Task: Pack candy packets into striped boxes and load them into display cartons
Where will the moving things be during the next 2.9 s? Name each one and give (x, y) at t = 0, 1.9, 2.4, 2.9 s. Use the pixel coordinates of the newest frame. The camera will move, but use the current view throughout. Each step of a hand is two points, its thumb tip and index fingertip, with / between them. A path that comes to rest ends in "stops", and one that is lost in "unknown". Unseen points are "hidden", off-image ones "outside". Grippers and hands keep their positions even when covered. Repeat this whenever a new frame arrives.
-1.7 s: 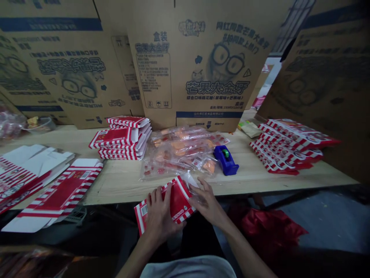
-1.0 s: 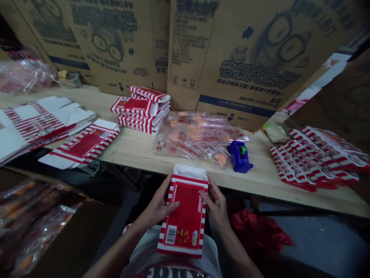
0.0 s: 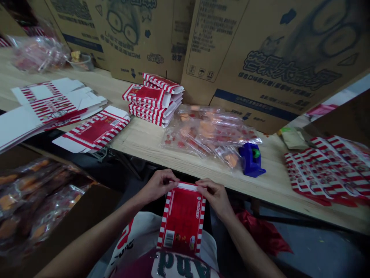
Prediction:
red and white striped box: (183, 219) (177, 199) stops
left hand: (179, 183)/(178, 186) (195, 184)/(191, 182) unknown
right hand: (199, 186)/(196, 186) (272, 164)/(268, 167) (269, 164)/(267, 170) (277, 178)/(268, 183)

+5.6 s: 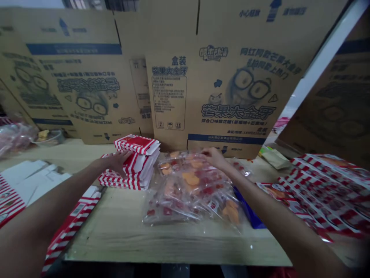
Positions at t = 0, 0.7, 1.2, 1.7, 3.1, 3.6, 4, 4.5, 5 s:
red and white striped box: hidden (120, 165) (96, 187) outside hidden outside outside hidden hidden
clear candy packet: (194, 164) (193, 157) (193, 152) (226, 272) hidden hidden hidden hidden hidden

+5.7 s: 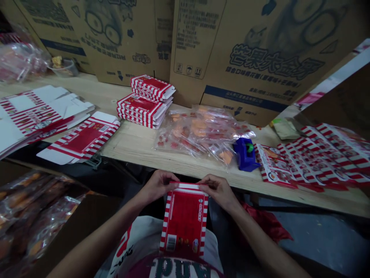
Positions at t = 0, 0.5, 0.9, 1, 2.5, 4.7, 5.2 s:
red and white striped box: (185, 221) (185, 219) (179, 222) (180, 215) (188, 218) (275, 164) (277, 162)
left hand: (180, 186)/(180, 186) (182, 184)/(182, 188) (186, 190)/(186, 184) (188, 187)/(185, 185) (195, 194)/(192, 188) unknown
right hand: (198, 186)/(199, 187) (202, 187)/(203, 191) (203, 192)/(200, 192) (219, 186)/(218, 177) (249, 170)/(246, 174) (292, 183)/(290, 175) unknown

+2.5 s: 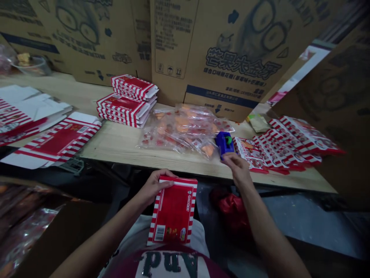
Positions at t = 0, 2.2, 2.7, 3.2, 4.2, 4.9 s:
red and white striped box: (174, 211) (251, 155) (252, 153) stops
red and white striped box: (124, 104) (124, 104) (125, 104) (122, 106) (115, 109) (139, 173)
clear candy packet: hidden (197, 112) (197, 112) (197, 112) hidden (190, 167)
right hand: (224, 158)/(222, 162) (262, 168)/(260, 161) unknown

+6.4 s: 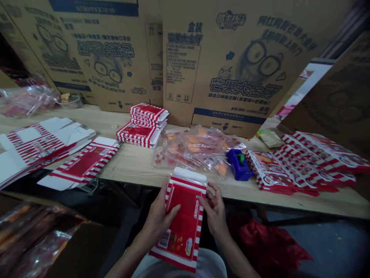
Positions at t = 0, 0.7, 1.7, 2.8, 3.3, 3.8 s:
red and white striped box: (182, 219) (183, 235) (180, 234) (184, 227) (184, 231) (184, 235)
left hand: (178, 204)/(167, 179) (174, 202)/(169, 203) (173, 200)/(174, 201) (182, 197)/(180, 201) (181, 199)/(181, 198) (184, 199)/(181, 202)
right hand: (200, 196)/(206, 186) (196, 201)/(198, 194) (192, 198)/(192, 201) (246, 167)/(245, 170) unknown

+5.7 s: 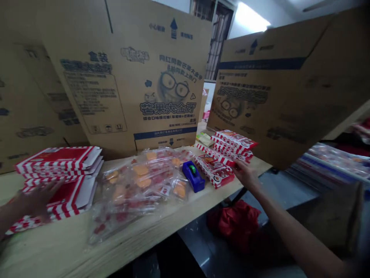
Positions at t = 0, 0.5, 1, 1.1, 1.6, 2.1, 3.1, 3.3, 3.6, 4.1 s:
red and white striped box: (216, 154) (213, 163) stops
red and white striped box: hidden (52, 204) (36, 262) outside (101, 272) outside outside outside outside outside
clear candy packet: (155, 176) (155, 176) (154, 169) (154, 168) (156, 192) (167, 226) hidden hidden hidden hidden
right hand: (232, 166)/(230, 161) (189, 161)/(187, 161) unknown

